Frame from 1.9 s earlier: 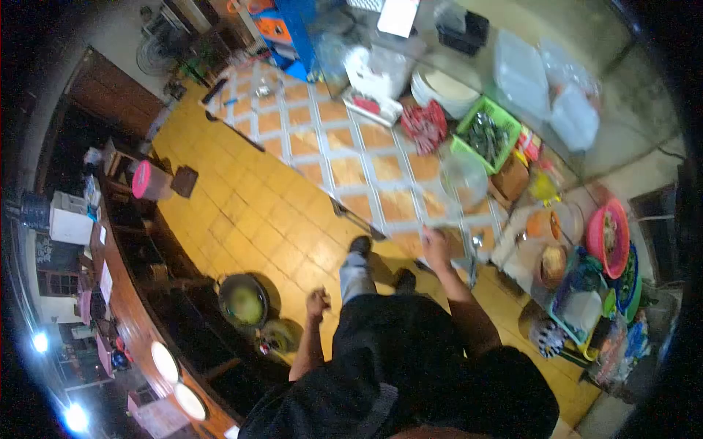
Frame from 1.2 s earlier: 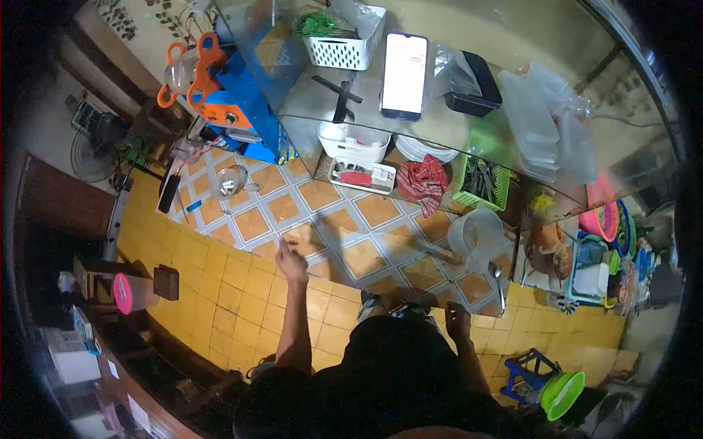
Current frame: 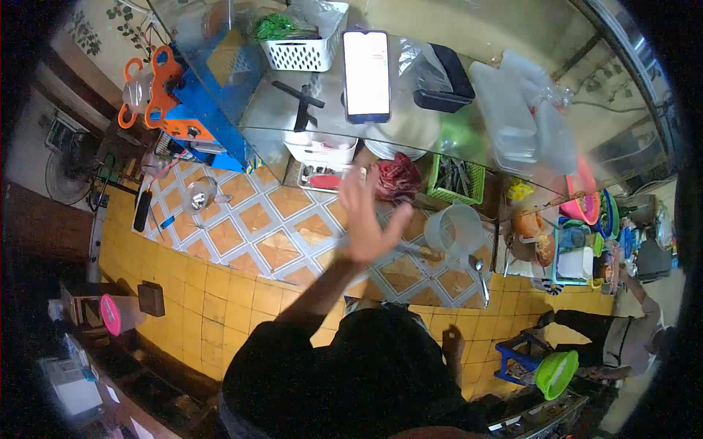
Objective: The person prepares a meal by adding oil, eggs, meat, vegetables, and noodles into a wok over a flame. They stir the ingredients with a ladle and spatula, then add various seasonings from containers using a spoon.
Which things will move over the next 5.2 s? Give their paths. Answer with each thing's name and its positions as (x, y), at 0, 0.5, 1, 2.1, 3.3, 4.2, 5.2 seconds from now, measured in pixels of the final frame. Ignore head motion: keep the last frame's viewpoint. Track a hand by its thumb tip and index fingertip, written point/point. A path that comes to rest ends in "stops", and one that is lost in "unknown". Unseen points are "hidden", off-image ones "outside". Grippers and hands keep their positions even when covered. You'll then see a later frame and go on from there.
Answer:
left hand: (409, 206)/(377, 169) (453, 321)/(462, 277) (470, 345)/(487, 304) (567, 368)/(573, 359) (625, 292)/(624, 290) (618, 272)/(616, 273) (611, 271)/(610, 269)
right hand: (446, 332)/(450, 327) (430, 309)/(441, 288) (445, 313)/(447, 293) (551, 356)/(560, 346) (621, 322)/(621, 320) (624, 268)/(623, 265) (615, 267)/(613, 268)

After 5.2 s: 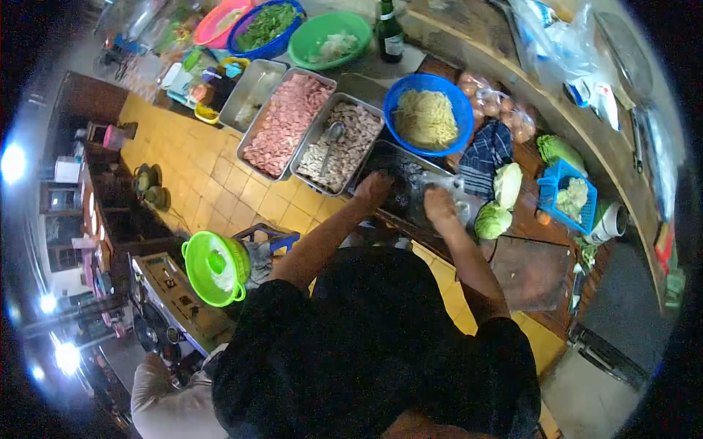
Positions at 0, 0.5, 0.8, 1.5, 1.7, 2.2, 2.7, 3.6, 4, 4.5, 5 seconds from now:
handful of raw shrimp: hidden hidden (400, 165) (206, 158) (168, 176) (151, 258) (154, 314) (156, 336) stops
handful of pale seafood pieces: hidden hidden (440, 192) (332, 73) (209, 51) (113, 140) (107, 216) (129, 317) (160, 355) hidden hidden
left hand: (391, 188)/(396, 183) (396, 186)/(398, 188) (408, 179)/(404, 178) (202, 161)/(205, 156) (160, 179)/(160, 175) (134, 255)/(134, 255) (136, 310)/(137, 311) (136, 332)/(139, 334) (165, 338)/(170, 341) (185, 324)/(190, 326) (160, 359)/(164, 362)
right hand: (430, 199)/(431, 201) (434, 198)/(434, 197) (437, 196)/(440, 189) (327, 73)/(332, 65) (206, 52)/(213, 52) (112, 144)/(112, 142) (107, 218)/(107, 218) (129, 316)/(131, 320) (159, 353)/(161, 356) (200, 370)/(203, 371) (185, 371)/(186, 370)

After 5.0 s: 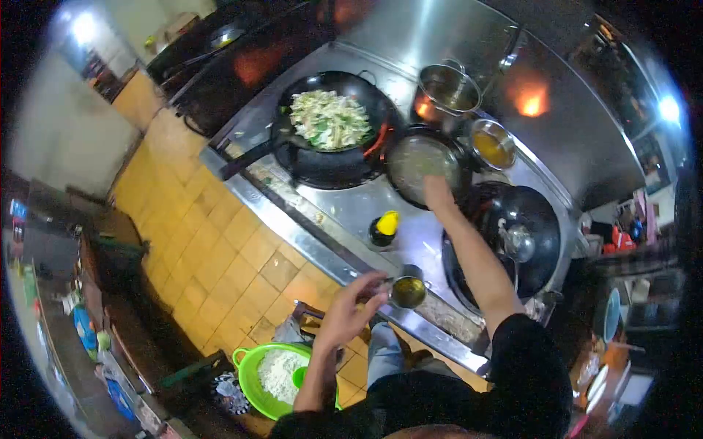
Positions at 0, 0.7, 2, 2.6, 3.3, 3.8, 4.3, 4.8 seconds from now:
long metal ladle: (516, 272) (515, 284) (530, 279) (523, 294) (526, 289) (541, 283) (529, 284) (521, 280)
left hand: (384, 295)/(382, 277) (425, 182)/(422, 178) (435, 194)/(431, 193) (420, 182)/(413, 178) (452, 188)/(446, 187) (424, 286)/(422, 276) (334, 379)/(325, 377) (326, 391)/(319, 390)
right hand: (426, 190)/(428, 190) (504, 355)/(506, 352) (526, 351)/(539, 333) (522, 369)/(528, 355) (514, 350)/(526, 336) (536, 351)/(547, 335) (535, 346)/(541, 330) (534, 345)/(541, 330)

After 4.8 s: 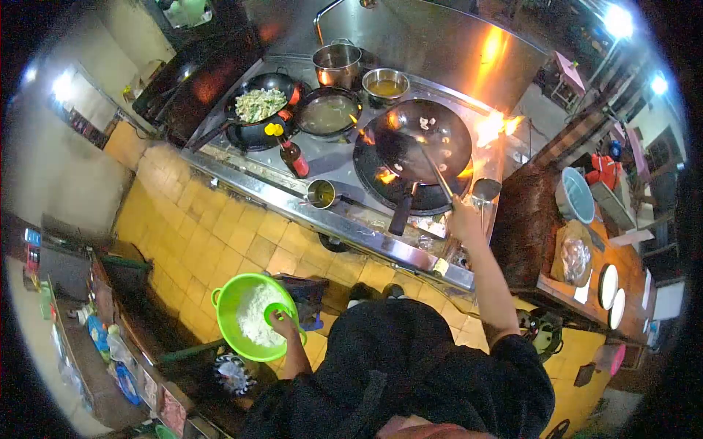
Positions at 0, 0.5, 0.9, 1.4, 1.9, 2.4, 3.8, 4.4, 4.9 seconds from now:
long metal ladle: (437, 173) (444, 186) (450, 197) (431, 206) (427, 193) (437, 192) (460, 185) (440, 184) hidden
left hand: (282, 311)/(276, 311) (283, 311)/(279, 308) (279, 308)/(276, 305) (282, 284)/(280, 281) (296, 290)/(295, 287) (288, 287)/(285, 283) (306, 308)/(305, 307) (366, 364)/(364, 366) (405, 399)/(401, 402)
right hand: (456, 213)/(458, 198) (456, 215)/(459, 208) (458, 235)/(465, 222) (435, 250)/(446, 231) (429, 237)/(441, 223) (436, 236)/(447, 222) (464, 235)/(473, 220) (467, 224)/(464, 223) (403, 226)/(394, 202)

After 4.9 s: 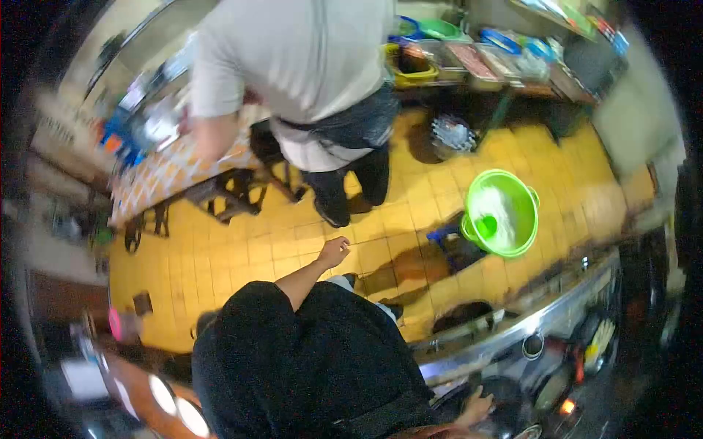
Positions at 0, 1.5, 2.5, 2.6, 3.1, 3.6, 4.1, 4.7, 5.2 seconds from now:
pinch of chopped garlic: hidden hidden hidden hidden (300, 87) (281, 128) (336, 374) outside hidden
left hand: (347, 249)/(346, 243) (203, 296)/(206, 296) (190, 223)/(194, 227) (193, 211)/(196, 215) (203, 167)/(205, 170) (264, 165)/(264, 170) (330, 207)/(327, 211) (391, 212)/(389, 215) (529, 309)/(536, 304)
right hand: (479, 386)/(494, 391) (222, 189)/(226, 180) (291, 83)/(298, 81) (289, 80)/(296, 78) (296, 86)/(300, 86) (278, 121)/(278, 126) (337, 375)/(340, 374) outside (425, 412)/(422, 412)

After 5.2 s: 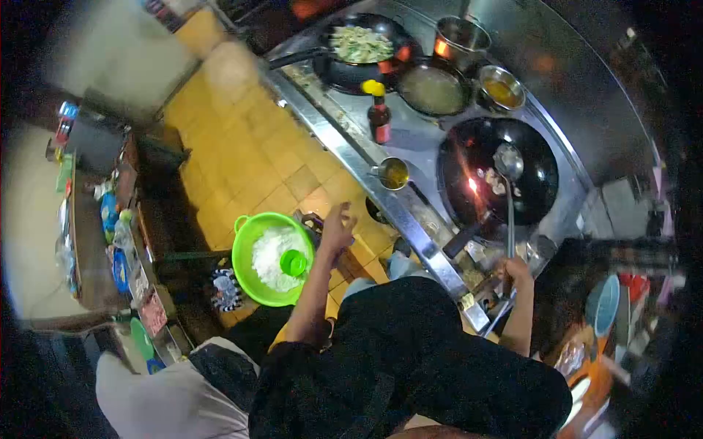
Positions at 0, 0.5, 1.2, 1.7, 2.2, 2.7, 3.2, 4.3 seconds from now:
long metal ladle: (511, 209) (510, 214) (522, 224) (511, 235) (520, 228) (508, 218) (514, 221) (516, 209)
small metal oil cup: (393, 173) (393, 175) (434, 155) (547, 123) (598, 101) (499, 131) (410, 182) (402, 190)
left hand: (355, 217)/(347, 205) (382, 182)/(388, 160) (419, 153)/(423, 143) (524, 123)/(545, 119) (566, 96)/(593, 104) (487, 121)/(486, 126) (396, 183)/(399, 176) (358, 356)/(355, 356)
right hand: (502, 259)/(502, 259) (508, 278)/(517, 265) (491, 276)/(503, 273) (474, 288)/(487, 284) (487, 278)/(495, 276) (486, 281)/(494, 274) (491, 266)/(497, 266) (510, 260)/(517, 253)

